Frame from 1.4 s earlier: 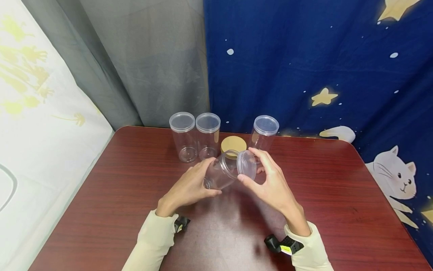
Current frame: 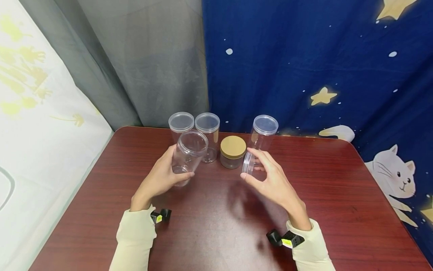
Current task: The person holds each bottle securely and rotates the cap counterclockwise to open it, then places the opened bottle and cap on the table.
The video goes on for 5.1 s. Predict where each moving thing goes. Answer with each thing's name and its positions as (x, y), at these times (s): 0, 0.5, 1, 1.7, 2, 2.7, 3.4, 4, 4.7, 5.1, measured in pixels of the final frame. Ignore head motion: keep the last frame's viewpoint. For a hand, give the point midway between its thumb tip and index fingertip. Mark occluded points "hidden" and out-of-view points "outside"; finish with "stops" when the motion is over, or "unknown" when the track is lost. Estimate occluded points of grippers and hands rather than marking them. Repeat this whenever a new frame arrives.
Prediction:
clear plastic jar: (187, 157) (174, 154) (164, 152) (156, 150) (153, 149) (147, 150) stops
clear plastic lid: (248, 163) (250, 166) (253, 168) (256, 170) (257, 171) (258, 173) (255, 175) (258, 176) stops
left hand: (184, 160) (171, 157) (161, 154) (153, 153) (152, 152) (147, 151) (145, 154) (144, 153) (134, 141) (147, 139)
right hand: (240, 163) (242, 166) (245, 167) (249, 169) (250, 170) (253, 173) (253, 175) (256, 175) stops

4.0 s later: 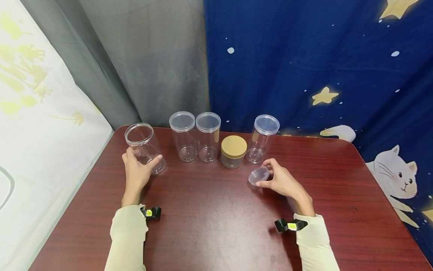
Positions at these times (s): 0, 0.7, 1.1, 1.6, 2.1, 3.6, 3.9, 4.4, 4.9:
clear plastic jar: (185, 139) (185, 139) (185, 139) (185, 139) (185, 138) (183, 144) (185, 147) (201, 153) (208, 159)
clear plastic lid: (182, 120) (182, 120) (182, 120) (182, 120) (182, 121) (180, 127) (183, 129) (200, 137) (210, 142)
left hand: (145, 153) (134, 140) (148, 138) (167, 140) (173, 140) (179, 143) (182, 145) (198, 151) (205, 156)

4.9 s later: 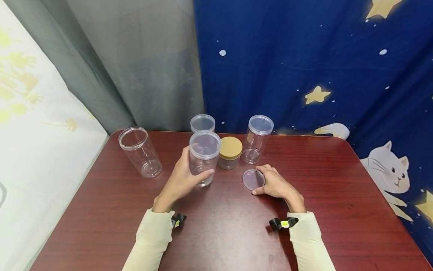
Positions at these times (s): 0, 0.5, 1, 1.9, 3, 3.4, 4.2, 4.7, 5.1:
clear plastic jar: (204, 160) (211, 166) (217, 170) (225, 173) (222, 178) (222, 183) (221, 191) (220, 179) (219, 178)
clear plastic lid: (205, 144) (215, 150) (223, 156) (237, 167) (236, 171) (236, 175) (235, 184) (232, 172) (233, 172)
left hand: (201, 158) (207, 164) (214, 169) (219, 176) (218, 181) (218, 186) (219, 194) (217, 183) (216, 182)
right hand: (251, 180) (249, 170) (242, 161) (228, 165) (227, 172) (227, 176) (226, 186) (226, 175) (224, 173)

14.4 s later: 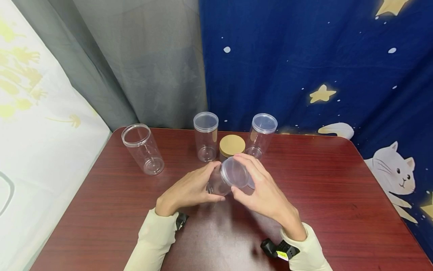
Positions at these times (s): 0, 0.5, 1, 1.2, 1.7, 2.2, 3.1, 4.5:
clear plastic jar: (223, 178) (222, 178) (220, 176) (217, 173) (214, 168) (207, 162) (197, 156) (181, 155)
clear plastic lid: (235, 172) (237, 172) (242, 171) (243, 170) (247, 166) (253, 164) (258, 164) (269, 164)
left hand: (219, 182) (219, 182) (216, 179) (214, 177) (210, 173) (203, 165) (191, 158) (176, 152)
right hand: (229, 174) (230, 174) (234, 171) (235, 169) (240, 166) (246, 163) (253, 162) (263, 163)

